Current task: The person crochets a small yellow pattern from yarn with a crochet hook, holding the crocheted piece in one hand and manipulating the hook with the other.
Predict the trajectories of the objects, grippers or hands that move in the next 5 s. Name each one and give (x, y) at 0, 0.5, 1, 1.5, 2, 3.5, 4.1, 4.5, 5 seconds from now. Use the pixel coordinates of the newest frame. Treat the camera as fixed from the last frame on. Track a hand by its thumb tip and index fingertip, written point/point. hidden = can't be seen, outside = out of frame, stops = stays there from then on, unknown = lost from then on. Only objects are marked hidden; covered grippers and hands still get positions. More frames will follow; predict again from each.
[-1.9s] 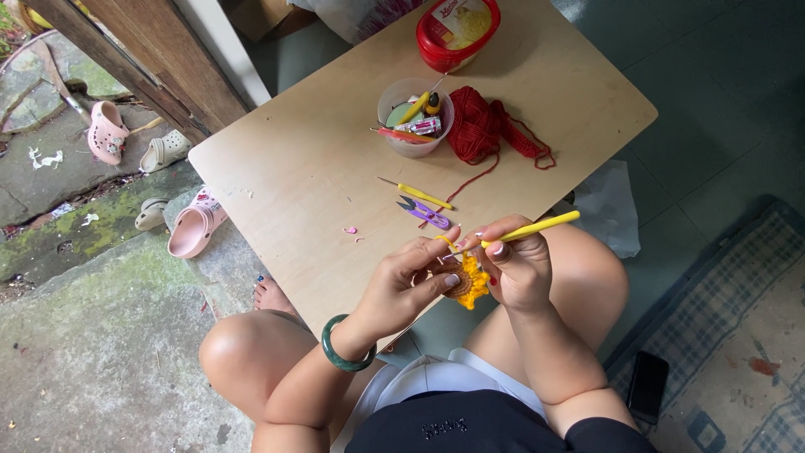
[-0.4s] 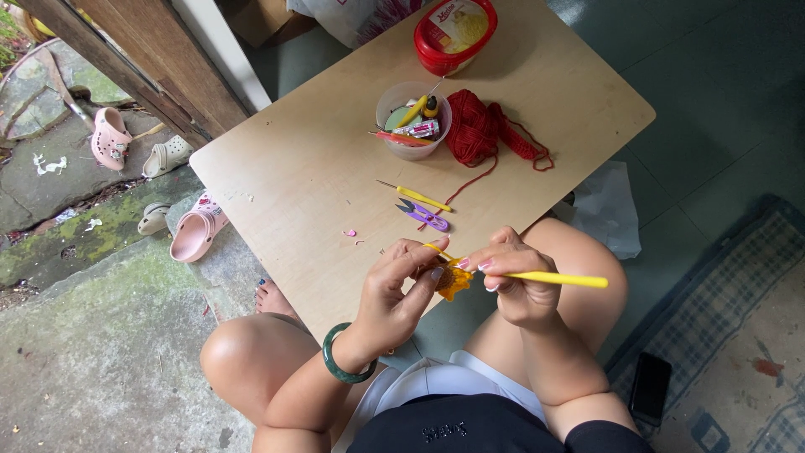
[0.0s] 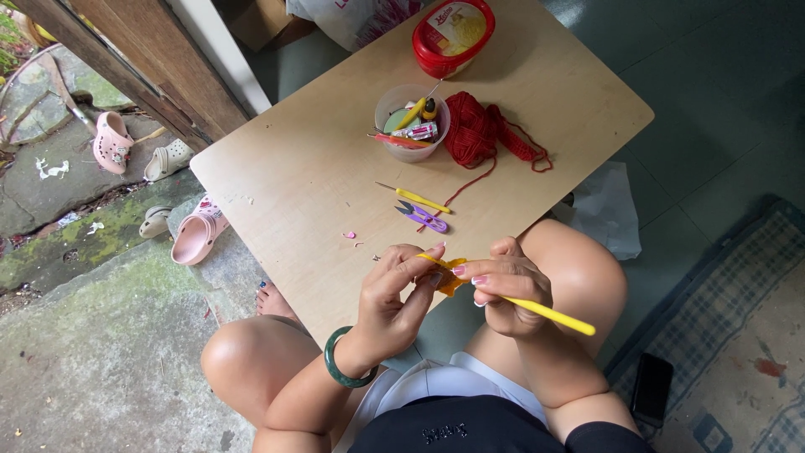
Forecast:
yellow-handled crochet hook: (522, 302) (520, 314) (525, 274) (515, 256) (521, 265) (499, 327) (497, 319) (497, 326) (497, 331)
brown and yellow crocheted flower: (449, 277) (454, 266) (452, 274) (456, 287) (450, 284) (443, 265) (458, 275) (455, 287) (433, 269)
left hand: (440, 275)/(446, 250) (443, 276)/(445, 263) (430, 278)/(442, 259) (441, 292)/(447, 268) (437, 292)/(444, 267) (432, 283)/(434, 258) (446, 290)/(437, 244) (451, 293)/(443, 243) (425, 278)/(423, 232)
right hand: (474, 304)/(474, 290) (474, 304)/(475, 297) (500, 284)/(495, 276) (513, 275)/(504, 269) (505, 281)/(500, 272) (455, 298)/(466, 298) (461, 287)/(472, 293) (463, 298)/(466, 304) (460, 305)/(460, 306)

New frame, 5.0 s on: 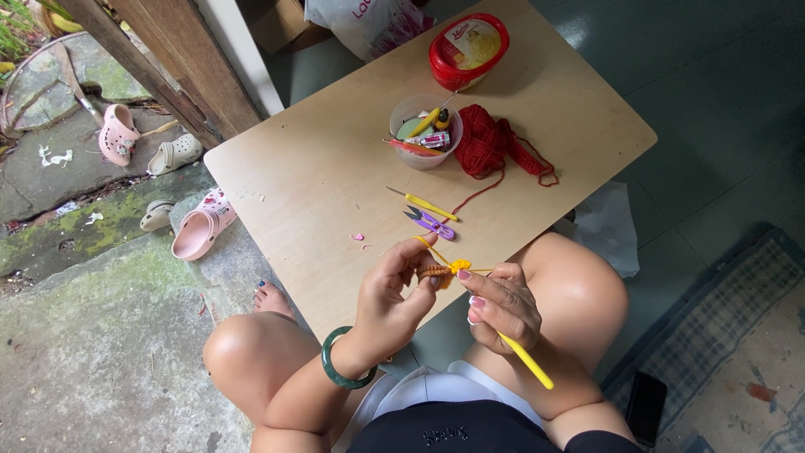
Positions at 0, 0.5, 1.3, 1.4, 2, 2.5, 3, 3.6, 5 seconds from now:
yellow-handled crochet hook: (506, 336) (537, 280) (521, 299) (523, 284) (523, 303) (520, 291) (523, 284) (521, 302) (512, 313)
brown and yellow crocheted flower: (445, 272) (452, 267) (436, 283) (439, 283) (466, 289) (466, 294) (457, 289) (456, 284) (430, 286)
left hand: (437, 281)/(438, 235) (437, 267)/(450, 245) (454, 289)/(461, 250) (457, 291)/(463, 249) (456, 286)/(463, 246) (461, 290)/(461, 238) (449, 286)/(445, 230) (457, 290)/(447, 233) (462, 300)/(437, 223)
right hand: (470, 309)/(471, 309) (510, 281)/(499, 276) (494, 297)/(483, 292) (500, 289)/(492, 286) (500, 299)/(496, 292) (500, 293)/(501, 288) (507, 290)/(505, 290) (496, 300)/(491, 296) (482, 310)/(478, 311)

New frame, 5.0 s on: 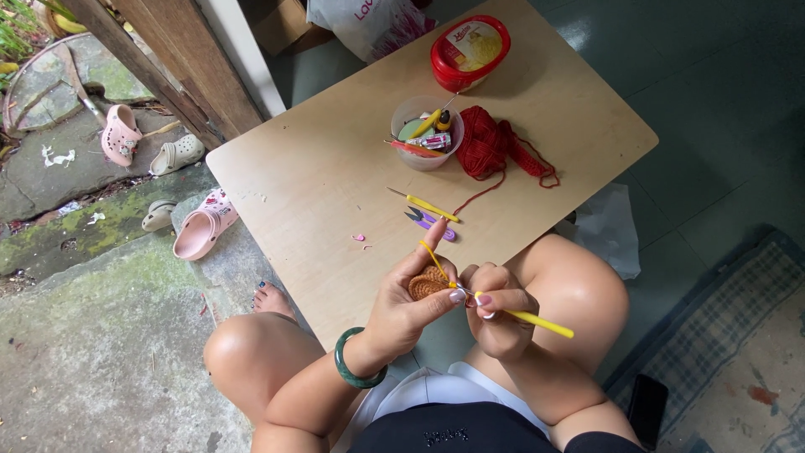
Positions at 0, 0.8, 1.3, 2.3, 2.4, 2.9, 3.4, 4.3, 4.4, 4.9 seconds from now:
yellow-handled crochet hook: (513, 312) (506, 304) (506, 293) (507, 292) (510, 296) (516, 294) (515, 295) (517, 283) (515, 276) (515, 272)
left hand: (463, 299)/(438, 222) (451, 282)/(435, 219) (458, 290)/(432, 210) (446, 310)/(449, 225) (446, 315)/(451, 228) (441, 326)/(454, 235) (431, 316)/(454, 237) (431, 319)/(461, 241) (433, 318)/(461, 239) (436, 327)/(461, 242)
right hand: (483, 309)/(479, 311) (484, 296)/(485, 292) (486, 292)/(486, 290) (491, 298)/(491, 298) (491, 303)/(491, 305) (497, 305)/(491, 303) (490, 302)/(487, 301) (498, 292)/(490, 291) (497, 285)/(488, 286) (497, 279)/(487, 282)

